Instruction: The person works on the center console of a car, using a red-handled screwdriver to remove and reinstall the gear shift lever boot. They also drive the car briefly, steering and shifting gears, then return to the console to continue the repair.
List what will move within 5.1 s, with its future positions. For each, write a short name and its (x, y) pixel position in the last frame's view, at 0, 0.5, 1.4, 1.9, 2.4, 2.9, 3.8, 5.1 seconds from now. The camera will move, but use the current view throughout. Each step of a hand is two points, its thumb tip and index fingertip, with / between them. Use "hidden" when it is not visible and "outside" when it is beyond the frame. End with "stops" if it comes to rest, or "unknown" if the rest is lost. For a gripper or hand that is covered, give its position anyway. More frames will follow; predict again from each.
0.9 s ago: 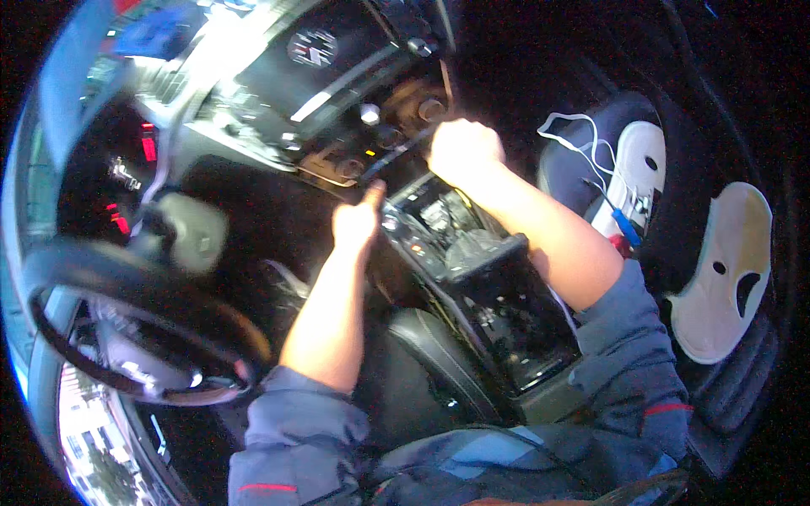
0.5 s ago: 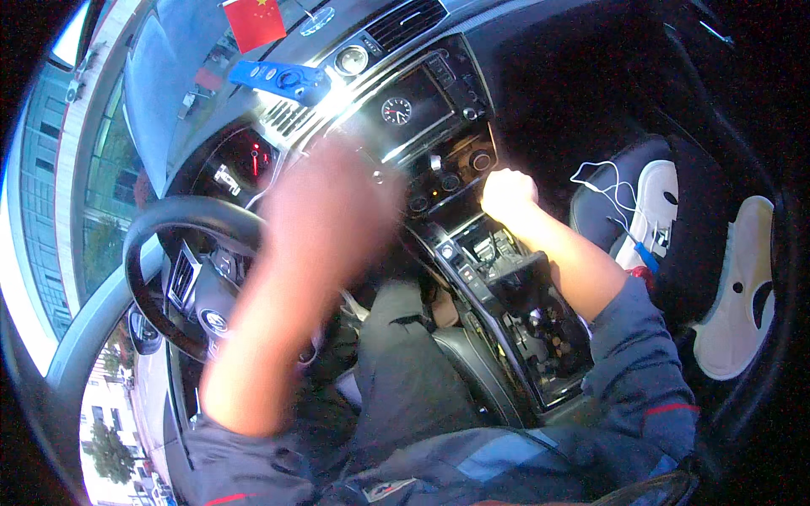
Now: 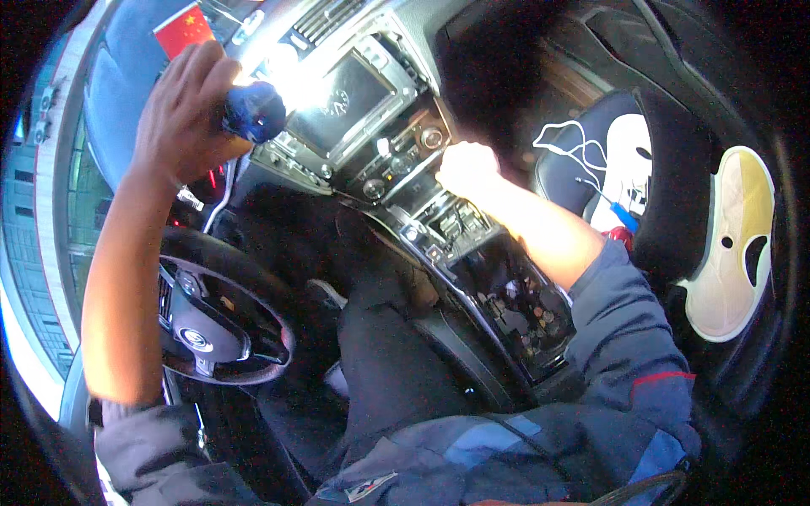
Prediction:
blue LED work light: (253, 111) (346, 281) (349, 254) (359, 249) (359, 212) (376, 246) (347, 232) (429, 199)
red-handled screwdriver: hidden hidden hidden (480, 175) (395, 261) (405, 285) (385, 265) (462, 238)
left hand: (238, 129)/(242, 68) (388, 293)/(331, 258) (381, 349)/(361, 317) (387, 345)/(368, 307) (397, 291)/(368, 272) (392, 337)/(371, 300) (388, 313)/(360, 282) (452, 268)/(438, 242)
right hand: (445, 174)/(457, 170) (442, 176)/(458, 171) (444, 171)/(458, 167) (453, 155)/(446, 154) (412, 231)/(398, 216) (433, 226)/(428, 217) (434, 232)/(429, 225) (461, 210)/(444, 193)

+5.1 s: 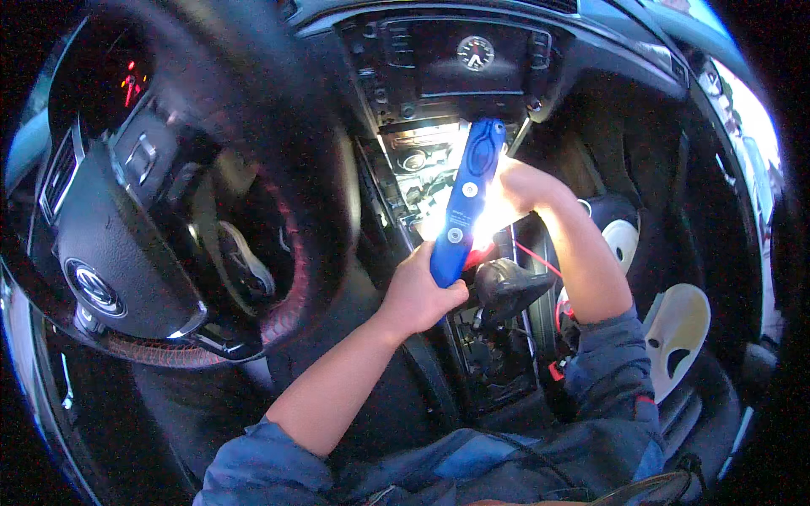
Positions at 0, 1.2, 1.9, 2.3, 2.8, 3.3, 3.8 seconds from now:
blue LED work light: (467, 202) (467, 201) (438, 209) (350, 206) (328, 206) (340, 199) (319, 269)
red-handled screwdriver: (478, 257) (477, 251) (435, 260) (409, 266) (379, 278) (394, 298) (383, 298)
console storage tray with lid: hidden hidden hidden (446, 214) (442, 191) (472, 195) hidden
left hand: (458, 283)/(443, 247) (463, 279)/(445, 251) (437, 296)/(422, 259) (406, 311)/(359, 256) (369, 318)/(337, 267) (380, 333)/(345, 277) (361, 339)/(336, 284)
right hand: (481, 227)/(469, 201) (466, 233)/(460, 205) (480, 244)/(472, 204) (477, 256)/(472, 203) (476, 220)/(479, 202) (487, 187)/(491, 174) (497, 170)/(496, 162)

